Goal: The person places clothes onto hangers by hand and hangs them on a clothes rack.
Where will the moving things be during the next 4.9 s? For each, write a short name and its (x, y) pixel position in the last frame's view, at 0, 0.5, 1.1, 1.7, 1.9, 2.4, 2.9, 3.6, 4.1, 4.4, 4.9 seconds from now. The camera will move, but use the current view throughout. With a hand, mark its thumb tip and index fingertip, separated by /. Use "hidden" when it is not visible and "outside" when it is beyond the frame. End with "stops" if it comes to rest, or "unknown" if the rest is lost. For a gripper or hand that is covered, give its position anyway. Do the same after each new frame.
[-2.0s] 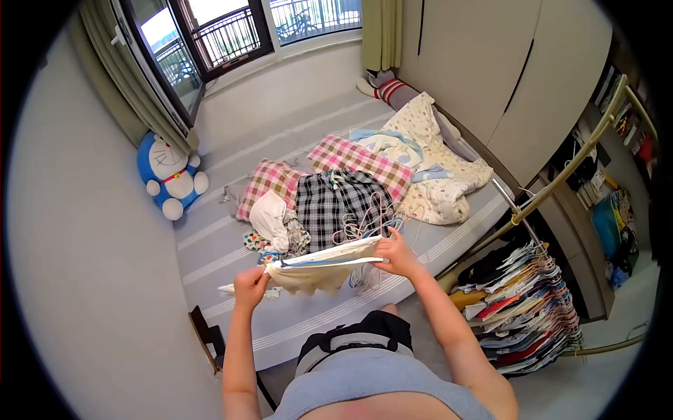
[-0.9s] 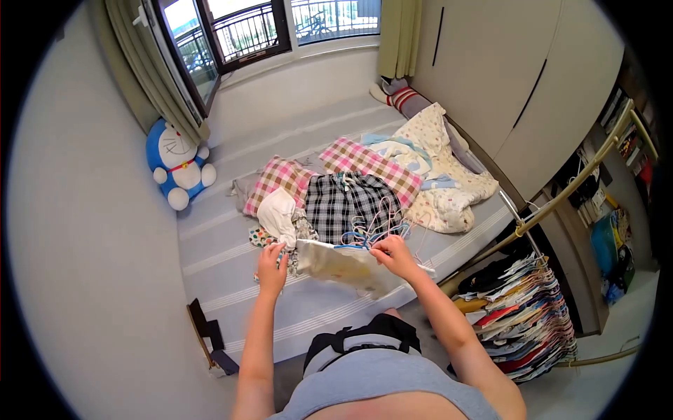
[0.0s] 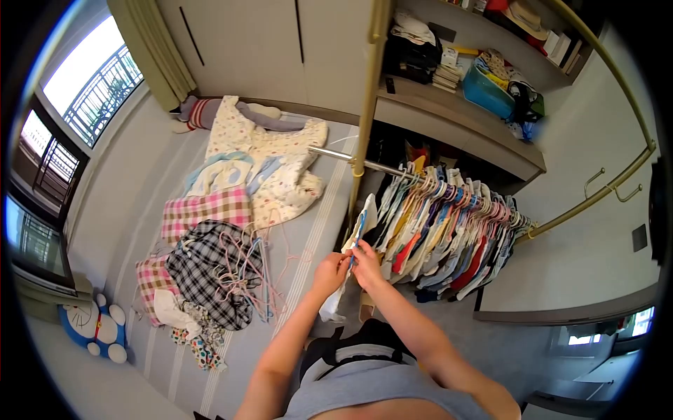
cream white T-shirt: (352, 247) (359, 220) (371, 198) (366, 212) stops
blue plastic hanger: (359, 233) (367, 201) (380, 178) (378, 186) hidden hidden hidden hidden hidden hidden hidden
black and white plaid shorts: (213, 271) (213, 271) (213, 271) (213, 271) (213, 271) (213, 271) (213, 271) (205, 270) (221, 326) (223, 332) (227, 331)
pink plastic hanger: hidden hidden hidden hidden hidden (245, 280) (242, 274) (232, 284) (224, 296) (216, 301) (233, 303)
left hand: (348, 260)/(347, 257) (361, 228)/(358, 222) (375, 194)/(373, 189) (330, 251)/(326, 244) (290, 294)/(286, 287) (231, 334)/(227, 332) (205, 311)/(210, 313) (201, 297)/(203, 302) (223, 364)/(220, 367) (216, 328)/(197, 326) (220, 360)/(217, 360)
right hand: (355, 247)/(352, 240) (365, 214)/(362, 208) (385, 228)/(381, 217) (353, 236)/(351, 237) (314, 268)/(312, 268) (255, 300)/(257, 292) (238, 284)/(242, 288) (238, 296)/(240, 301) (232, 309)/(238, 313) (226, 315)/(227, 313) (244, 317)/(246, 315)

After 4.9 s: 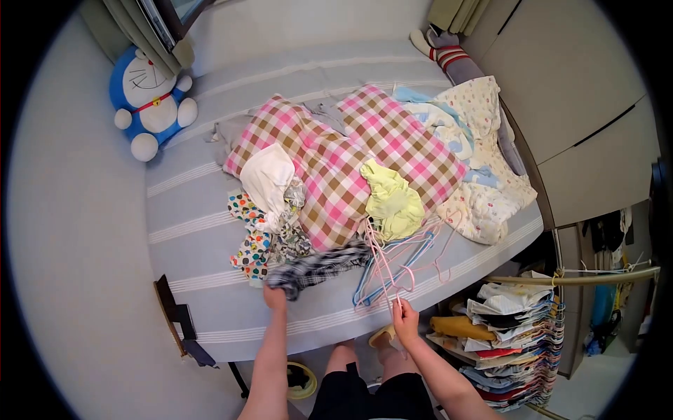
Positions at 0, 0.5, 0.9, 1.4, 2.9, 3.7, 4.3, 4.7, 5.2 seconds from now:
black and white plaid shorts: (316, 268) (254, 286) (253, 377) (372, 345) (293, 369) (270, 393) (265, 379) (269, 375) (271, 381)
pink plastic hanger: (387, 273) (383, 278) (405, 316) (410, 333) (310, 391) (370, 383) (312, 368) (305, 370) (310, 375)
left hand: (274, 285)/(268, 280) (200, 316)/(192, 306) (205, 371)/(187, 359) (399, 371)/(387, 349) (245, 359)/(236, 346) outside (195, 398)/(198, 393) (199, 402)/(201, 399) (215, 404)/(217, 399)
right hand: (394, 304)/(395, 302) (399, 318)/(397, 312) (428, 353)/(422, 349) (408, 381)/(407, 357) outside/(317, 413) outside (367, 392)/(369, 389) (378, 386)/(379, 384) (377, 392)/(376, 388)

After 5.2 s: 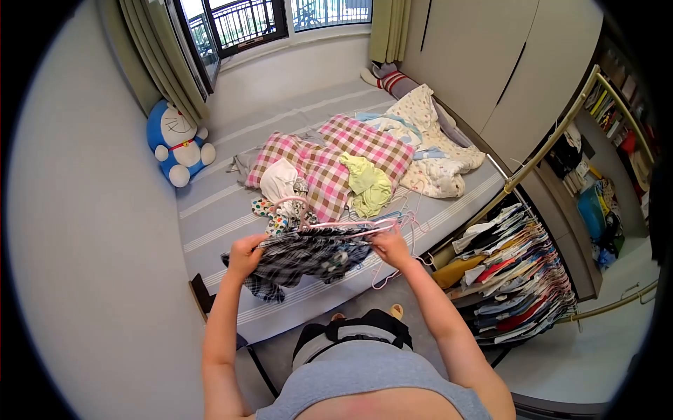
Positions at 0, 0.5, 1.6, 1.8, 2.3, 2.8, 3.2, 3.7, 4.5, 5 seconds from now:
cream white T-shirt: (486, 229) (486, 229) (486, 229) (486, 229) (486, 229) (486, 229) (496, 226) (496, 226) (505, 221) (526, 203)
black and white plaid shorts: (300, 260) (296, 255) (471, 283) (480, 280) (459, 261) (456, 248) (456, 250) (451, 248) (465, 257) (489, 233)
pink plastic hanger: (324, 225) (307, 215) (516, 248) (510, 245) (480, 225) (471, 211) (469, 215) (468, 209) (501, 224) (517, 207)
left hand: (262, 248)/(266, 238) (263, 235)/(261, 227) (473, 272)/(467, 257) (499, 260)/(496, 259) (472, 242)/(474, 238) (462, 226)/(465, 222) (460, 230)/(463, 226) (462, 226)/(462, 221) (495, 240)/(493, 236) (511, 215)/(511, 212)
right hand: (374, 247)/(371, 240) (364, 237)/(364, 231) (509, 274)/(506, 271) (494, 274)/(493, 269) (498, 251)/(494, 250) (496, 212)/(494, 212) (501, 235)/(498, 237) stops

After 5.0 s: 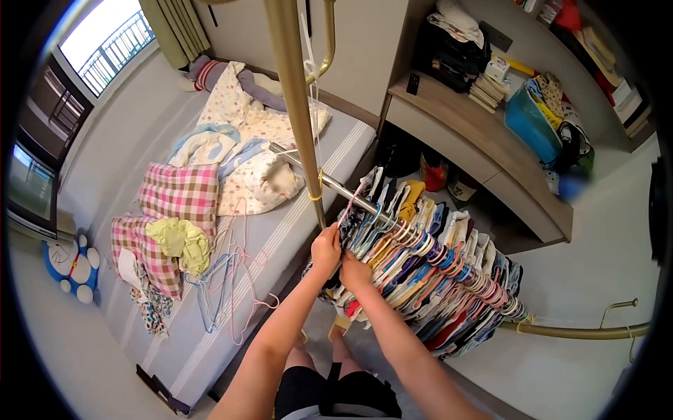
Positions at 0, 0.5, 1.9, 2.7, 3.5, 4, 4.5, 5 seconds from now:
black and white plaid shorts: (347, 236) (334, 241) stops
pink plastic hanger: (346, 213) (331, 228) hidden hidden hidden hidden hidden hidden
pink plastic hanger: (250, 299) (250, 299) (204, 253) (176, 230) (109, 304) (118, 301) (137, 337) (135, 319)
light yellow-green T-shirt: (182, 243) (182, 243) (182, 243) (177, 255) (147, 323) (157, 324) (150, 327) (151, 323)
left hand: (338, 232)/(338, 225) (289, 264)/(285, 255) (184, 287)/(180, 284) (140, 257)/(144, 242) (115, 326)/(114, 319) (110, 324)/(113, 321) (111, 319)/(106, 311) (91, 342)/(81, 332)
right hand: (344, 267)/(344, 255) (299, 274)/(298, 271) (202, 263)/(204, 262) (166, 247)/(170, 244) (102, 317)/(106, 318) (112, 316)/(117, 314) (130, 347)/(137, 349) (133, 330)/(139, 333)

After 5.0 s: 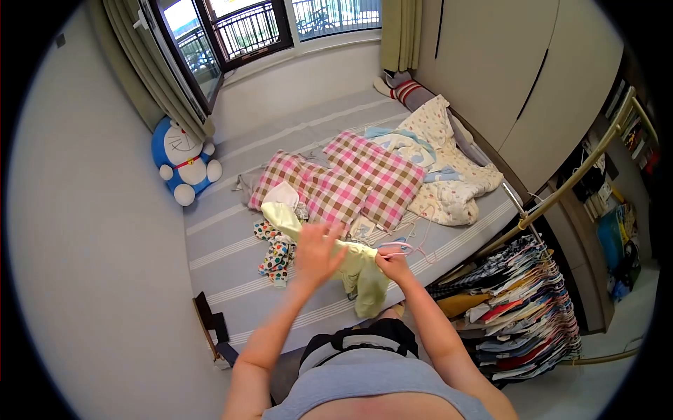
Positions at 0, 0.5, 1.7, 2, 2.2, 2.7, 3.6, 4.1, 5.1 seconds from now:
pink plastic hanger: (363, 249) (361, 244) (318, 237) (316, 247) (308, 252) (337, 251) (376, 246) (455, 242) (502, 246)
light yellow-green T-shirt: (347, 262) (336, 268) (332, 280) (332, 276) (330, 269) (342, 272) (349, 269) (420, 272) (482, 264)
left hand: (348, 242)/(337, 224) (354, 254)/(339, 251) (292, 235)/(292, 242) (284, 241)/(283, 249) (288, 246)/(279, 253) (306, 248)/(303, 255) (258, 250)/(257, 253) (351, 240)/(348, 234) (489, 259)/(486, 263)
right hand: (376, 257)/(380, 262) (375, 239)/(370, 252) (373, 287)/(376, 280) (392, 277)/(393, 273) (397, 270)/(399, 266) (352, 261)/(354, 260) (396, 260)/(397, 263) (460, 261)/(451, 264) (503, 271)/(503, 258)

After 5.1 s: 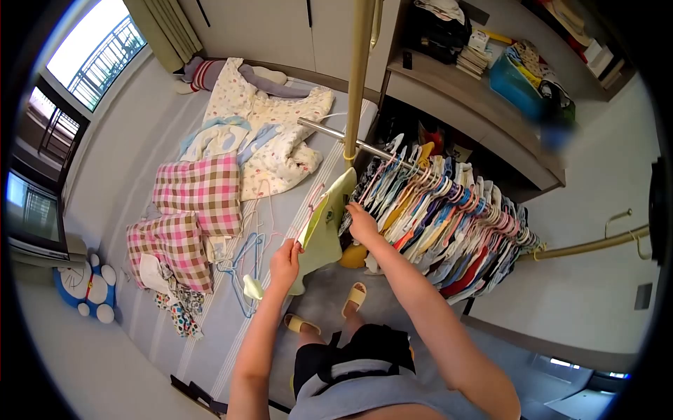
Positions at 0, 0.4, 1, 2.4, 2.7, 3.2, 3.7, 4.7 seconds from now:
pink plastic hanger: (312, 213) (354, 180) (372, 177) hidden hidden hidden hidden hidden
light yellow-green T-shirt: (322, 231) (350, 196) (366, 178) (337, 211) stops
white garment with colorful dots: (180, 316) (180, 316) (180, 316) (177, 305) (191, 310) (183, 305) (186, 303) (206, 304)
left hand: (298, 245)/(300, 248) (341, 211)/(341, 213) (362, 196)/(360, 190) (185, 316)/(181, 313) (185, 318)/(187, 310) (178, 308)/(175, 304) (181, 314)/(173, 306) (185, 308)/(187, 310)
right hand: (355, 222)/(348, 206) (378, 233)/(369, 220) (375, 229)/(367, 219) (196, 310)/(198, 307) (179, 301)/(185, 299) (191, 291)/(196, 285) (186, 298)/(187, 300) (212, 291)/(208, 287)

